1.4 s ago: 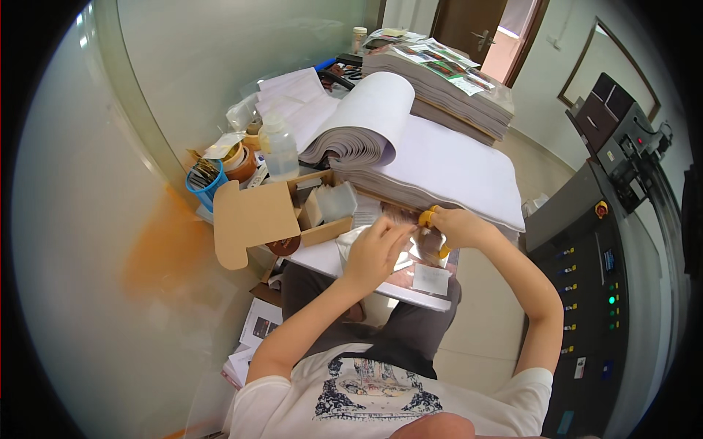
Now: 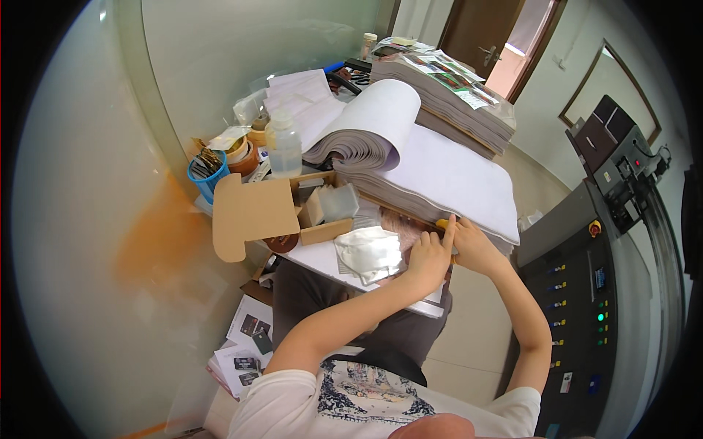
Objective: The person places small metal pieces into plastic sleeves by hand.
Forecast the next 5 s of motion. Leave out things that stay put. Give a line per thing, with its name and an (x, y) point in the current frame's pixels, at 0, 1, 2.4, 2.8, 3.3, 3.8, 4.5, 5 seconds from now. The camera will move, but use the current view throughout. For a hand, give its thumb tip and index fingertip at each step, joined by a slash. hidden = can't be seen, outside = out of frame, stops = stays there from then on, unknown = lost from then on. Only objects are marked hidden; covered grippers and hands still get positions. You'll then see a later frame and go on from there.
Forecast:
stack of metal pieces in clear plastic sleeves: (446, 241) (441, 254) (411, 249) (304, 258) (292, 248) (378, 252) (437, 274) (436, 279)
small bunch of sleeved metal pieces: (313, 207) (313, 207) (313, 207) (319, 209) (311, 206) (404, 232) hidden hidden
left hand: (442, 261)/(446, 217) (430, 268)/(431, 240) (425, 250)/(409, 231) (320, 243)/(302, 231) (315, 239)/(290, 217) (402, 257)/(375, 241) (445, 292)/(433, 255) (440, 297)/(437, 267)
right hand: (449, 257)/(444, 233) (447, 269)/(447, 244) (428, 190)/(429, 166) (322, 199)/(340, 189) (319, 192)/(322, 185) (420, 215)/(419, 207) (448, 259)/(442, 253) (436, 306)/(443, 264)

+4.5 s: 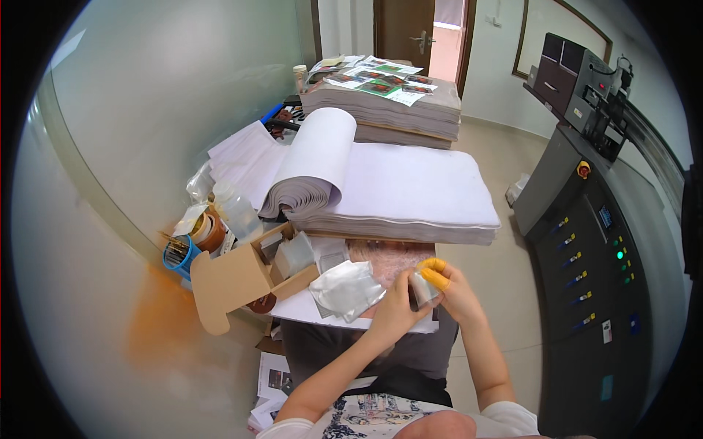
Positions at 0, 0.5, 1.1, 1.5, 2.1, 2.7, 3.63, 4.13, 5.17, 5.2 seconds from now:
stack of metal pieces in clear plastic sleeves: (422, 288) (420, 294) (420, 296) (393, 279) (417, 286) (411, 291) (394, 304) stops
left hand: (437, 302)/(412, 270) (432, 309)/(419, 282) (432, 307)/(418, 287) (422, 287)/(410, 276) (420, 306)/(404, 250) (410, 318)/(401, 276) (408, 322)/(408, 306) (408, 325)/(408, 308) stops
right hand: (427, 269)/(420, 265) (426, 321)/(423, 277) (420, 321)/(424, 284) (411, 324)/(427, 290) (423, 311)/(431, 296) (407, 304)/(412, 291) (403, 304)/(401, 288) stops

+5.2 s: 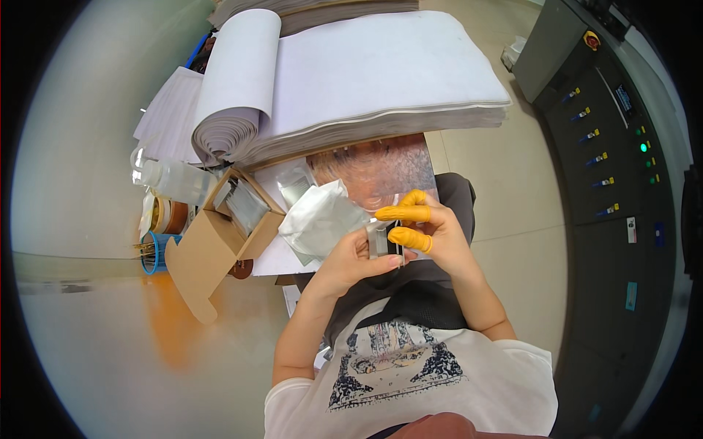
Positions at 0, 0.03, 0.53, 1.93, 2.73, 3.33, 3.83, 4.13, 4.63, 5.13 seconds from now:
right hand: (393, 239)/(386, 214) (393, 240)/(385, 214) (393, 234)/(387, 213) (385, 238)/(381, 216) (390, 234)/(386, 209) (403, 226)/(406, 219) (391, 241)/(411, 230) (394, 240)/(412, 230) (397, 239)/(413, 229) (401, 237)/(414, 228)

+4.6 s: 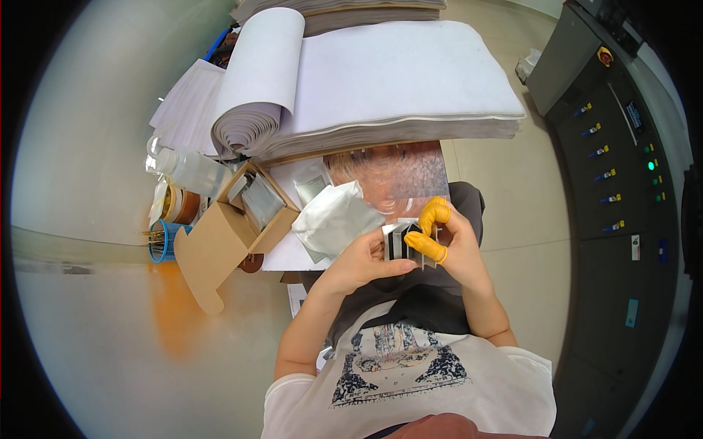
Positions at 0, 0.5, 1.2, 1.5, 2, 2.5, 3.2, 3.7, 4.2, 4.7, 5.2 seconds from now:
right hand: (409, 242)/(425, 233) (413, 241)/(425, 233) (410, 242)/(423, 233) (409, 240)/(420, 229) (403, 247)/(420, 236) (406, 244)/(420, 234) (410, 240)/(421, 229) (412, 240)/(421, 231) (411, 242)/(423, 233) (410, 244)/(422, 234) (420, 230)/(426, 222)

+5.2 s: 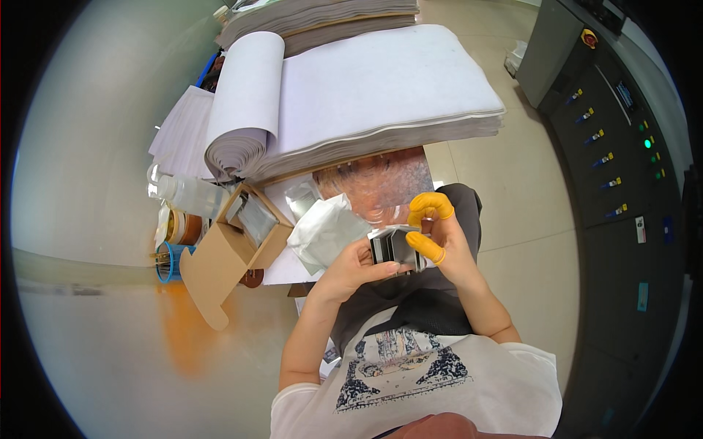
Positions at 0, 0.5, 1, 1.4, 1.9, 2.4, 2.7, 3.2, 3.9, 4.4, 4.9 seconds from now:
left hand: (398, 266)/(403, 240) (405, 275)/(404, 243) (406, 273)/(406, 238) (407, 275)/(408, 239) (406, 275)/(407, 239) (408, 276)/(407, 239) (408, 279)/(408, 239) (408, 276)/(408, 237) (404, 273)/(404, 235) stops
right hand: (406, 236)/(412, 227) (392, 255)/(411, 244) (399, 251)/(413, 241) (399, 250)/(411, 241) (400, 249)/(410, 239) (401, 251)/(413, 241) stops

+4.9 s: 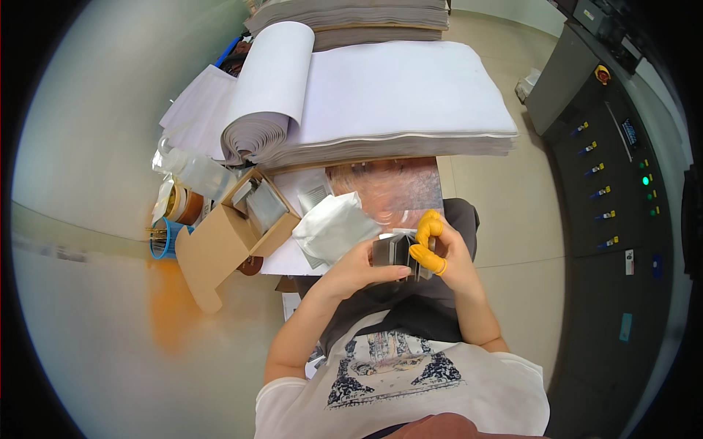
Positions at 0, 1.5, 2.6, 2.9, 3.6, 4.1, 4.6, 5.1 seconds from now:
left hand: (409, 272)/(410, 243) (405, 271)/(409, 242) (409, 276)/(412, 242) (411, 273)/(412, 240) (409, 276)/(412, 242) (411, 275)/(412, 241) (409, 276)/(414, 242) (428, 289)/(412, 236)
right hand: (409, 253)/(423, 245) (410, 249)/(416, 241) (401, 251)/(416, 242) (405, 249)/(416, 240) (400, 256)/(415, 245) (402, 254)/(415, 244) (412, 246)/(418, 237) (389, 263)/(408, 247)

